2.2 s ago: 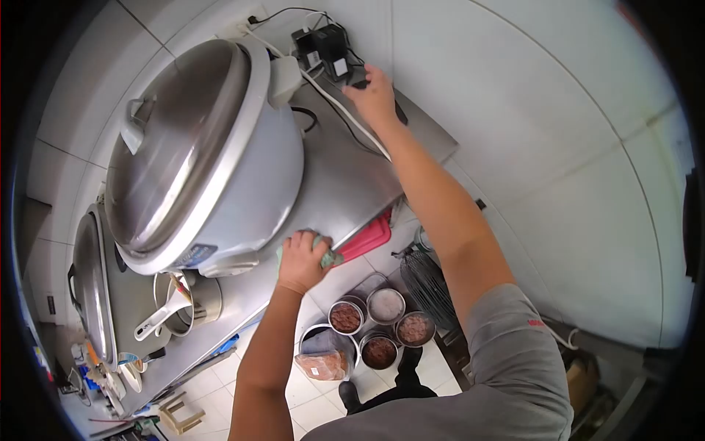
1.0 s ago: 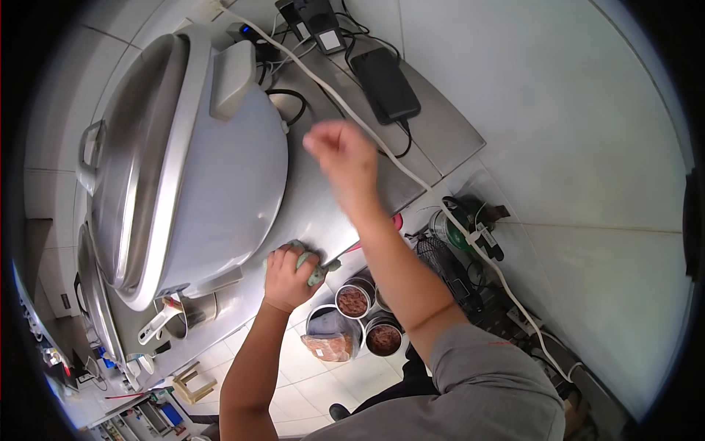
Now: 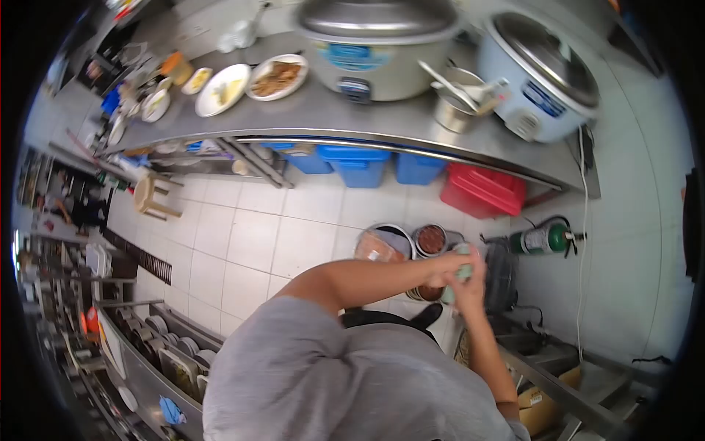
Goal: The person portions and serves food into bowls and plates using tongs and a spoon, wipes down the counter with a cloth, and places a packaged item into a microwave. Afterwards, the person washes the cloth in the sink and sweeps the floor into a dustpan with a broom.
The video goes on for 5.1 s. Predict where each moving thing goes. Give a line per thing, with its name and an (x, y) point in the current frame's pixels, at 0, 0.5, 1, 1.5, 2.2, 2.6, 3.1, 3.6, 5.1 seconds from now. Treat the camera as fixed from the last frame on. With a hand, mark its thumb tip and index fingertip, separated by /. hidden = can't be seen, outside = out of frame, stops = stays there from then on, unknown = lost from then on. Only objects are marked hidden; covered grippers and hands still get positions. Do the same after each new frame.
green and pink cleaning cloth: (460, 270) (257, 265) (184, 159) (175, 122) (140, 130) (140, 128) (150, 119) (153, 108) (146, 106)
small white bowl of broth: hidden hidden (149, 102) (149, 102) (149, 102) (149, 102) (149, 102) (140, 103) (122, 114)
left hand: (474, 259)/(477, 260) (205, 328)/(203, 321) (169, 269)/(171, 267) (190, 292)/(192, 295) (126, 163)/(127, 161) (137, 115)/(134, 103) (146, 107)/(145, 93) (137, 106)/(137, 99) (121, 118)/(120, 105)
right hand: (449, 277)/(472, 248) (246, 269)/(247, 256) (176, 157)/(179, 156) (168, 132)/(171, 121) (136, 138)/(136, 131) (133, 135)/(134, 129) (145, 118)/(147, 112) (149, 105)/(152, 100) (138, 108)/(143, 101)

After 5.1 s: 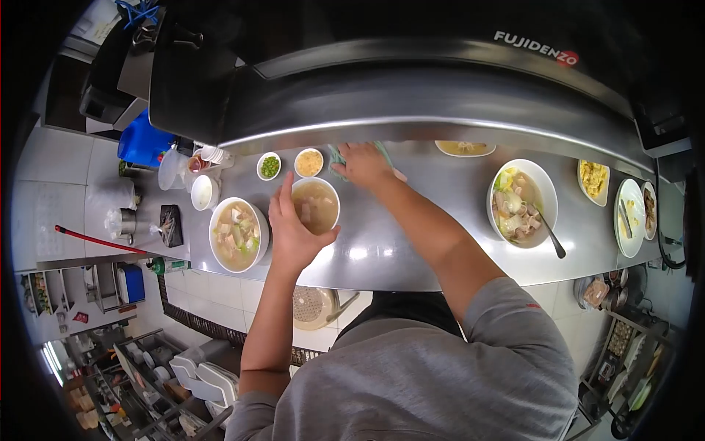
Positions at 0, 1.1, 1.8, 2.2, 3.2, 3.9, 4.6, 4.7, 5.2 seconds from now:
green and pink cleaning cloth: (366, 160) (558, 236) (561, 244) stops
small white bowl of broth: (313, 206) (360, 148) stops
large soup bowl with spoon: (522, 203) (522, 203) (522, 203) (501, 198) (535, 203) (535, 203) (535, 203) (535, 203) (519, 201)
large white plate with tongs: (629, 217) (629, 217) (629, 217) (621, 223) (614, 228) stops
white plate of fried fish: (650, 211) (650, 211) (650, 211) (650, 211) (651, 213) (615, 158) (610, 153) stops
square dish of scrambled eggs: (593, 180) (593, 180) (593, 180) (593, 180) (593, 180) (573, 141) stops
left hand: (333, 230)/(289, 175) (380, 168)/(349, 126) (499, 218)/(483, 180) (490, 230)/(477, 211) (575, 178)/(561, 168) (558, 131)/(553, 119) (511, 208)/(490, 195) (502, 236)/(473, 235) (486, 203)/(471, 192)
right hand: (337, 167)/(340, 143) (557, 237)/(567, 223) (611, 261)/(608, 259) (614, 257)/(612, 252) (645, 234)/(642, 229) (627, 175)/(621, 175) (637, 225)/(633, 216) (632, 253)/(628, 255) (579, 219)/(568, 200)

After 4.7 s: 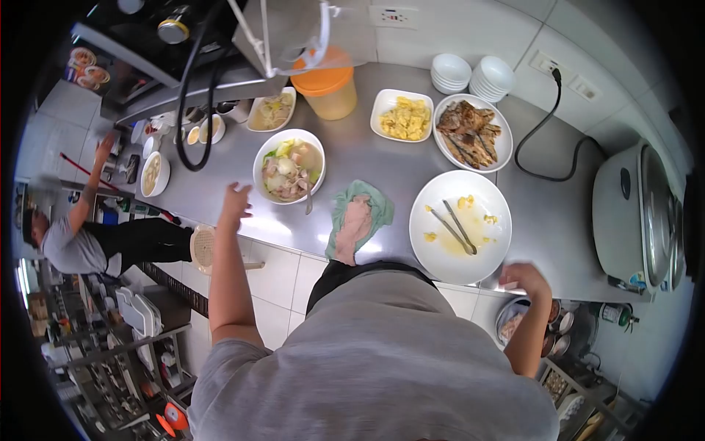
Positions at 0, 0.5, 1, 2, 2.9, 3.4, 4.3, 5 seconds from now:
green and pink cleaning cloth: (357, 219) (357, 219) (357, 219) (363, 221) (321, 160) (193, 240) (316, 218) (576, 272)
large soup bowl with spoon: (290, 166) (290, 166) (315, 153) (389, 165) stops
large white plate with tongs: (460, 226) (460, 226) (460, 226) (463, 226) (474, 257) (270, 212) (239, 188) (239, 188)
left hand: (250, 186)/(238, 185) (258, 164)/(254, 156) (283, 147)/(280, 144) (364, 231)/(364, 212) (331, 189)/(324, 178) (199, 251)/(194, 248) (265, 275)/(260, 239) (406, 274)/(409, 260)
right hand: (507, 270)/(503, 273) (334, 182)/(345, 169) (351, 166)/(356, 158) (464, 279)/(462, 270) (473, 336)/(485, 308) (279, 263)/(284, 242) (292, 244)/(281, 227) (570, 259)/(576, 257)

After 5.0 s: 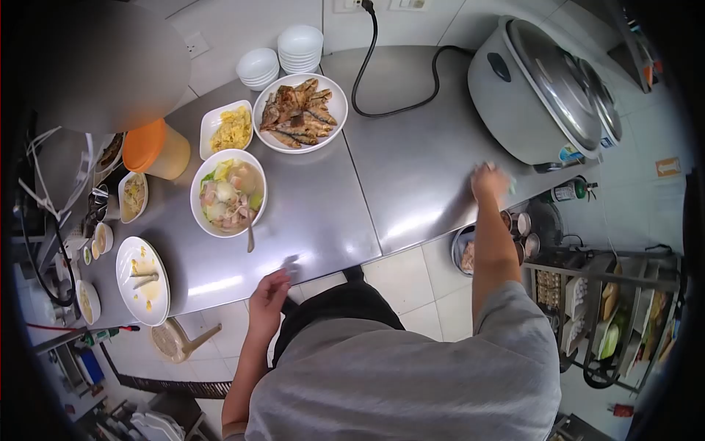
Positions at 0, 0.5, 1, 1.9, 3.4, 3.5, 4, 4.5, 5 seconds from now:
green and pink cleaning cloth: (495, 180) (292, 253) (235, 273) (138, 274) hidden (107, 286) (102, 288) (106, 293) (106, 293)
small empty white bowl: (73, 278) (73, 278) (73, 278) (73, 278) (78, 274) (78, 275) (56, 297) (90, 284) (125, 274)
left hand: (286, 287)/(284, 271) (293, 289)/(295, 267) (184, 337)/(169, 331) (126, 324)/(134, 320) (77, 280)/(76, 275) (77, 282)/(76, 275) (53, 301)/(53, 291) (86, 284)/(86, 271) (87, 277)/(88, 268)
right hand: (480, 172)/(486, 167) (300, 286)/(275, 277) (221, 275)/(215, 269) (128, 293)/(130, 281) unknown

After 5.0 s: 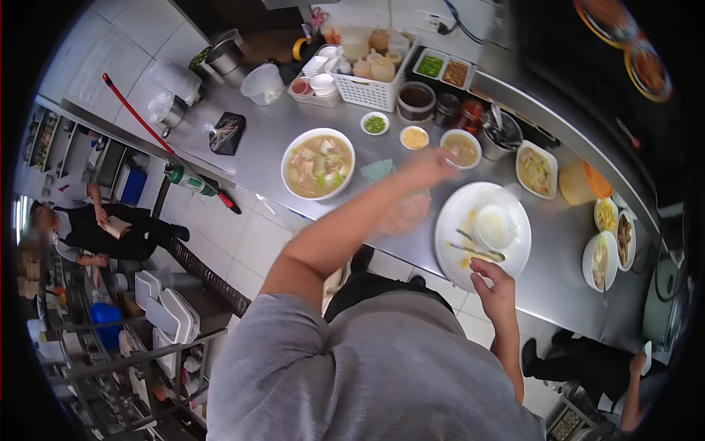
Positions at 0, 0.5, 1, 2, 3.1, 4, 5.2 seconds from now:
clear round plastic tub: (263, 84) (263, 81) (264, 76) (428, 190) (321, 109) (433, 188) (499, 221)
left hand: (456, 173)/(450, 161) (262, 100)/(256, 92) (240, 100)/(237, 97) (436, 201)/(439, 181) (322, 107)/(305, 97) (414, 166)/(424, 152) (221, 123)/(224, 124)
right hand: (474, 277)/(476, 262) (404, 210)/(407, 187) (478, 225)/(518, 210) (476, 221)/(504, 193) (476, 231)/(493, 207) (497, 258)/(500, 248) (377, 208)/(379, 189)

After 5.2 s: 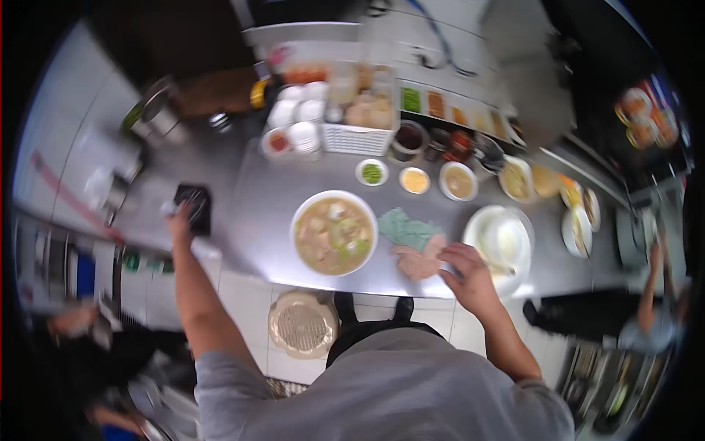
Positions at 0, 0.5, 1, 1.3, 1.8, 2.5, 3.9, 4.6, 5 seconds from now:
knotted plastic bag of dark sauce: (192, 208) (217, 175) (593, 308) (618, 315) (654, 275) (634, 258) (641, 144) hidden hidden
black microwave door: (611, 156) (611, 156) (611, 156) (622, 129) (611, 209) (654, 250) (654, 250) (673, 292) (681, 247)
translucent microwave food cover: hidden hidden hidden hidden (681, 220) (681, 220) (642, 157) (685, 247) hidden
left hand: (184, 201)/(184, 201) (195, 151)/(199, 157) (635, 261)/(640, 242) (663, 212)/(655, 191) (609, 397)/(627, 370) (651, 243)/(645, 243) unknown
right hand: (444, 274)/(443, 257) (445, 298)/(444, 272) (587, 293)/(588, 289) (616, 303)/(615, 303) (666, 244)/(663, 243) (635, 172)/(656, 147) (656, 169)/(645, 158) (671, 263)/(683, 250) (661, 270)/(669, 268)

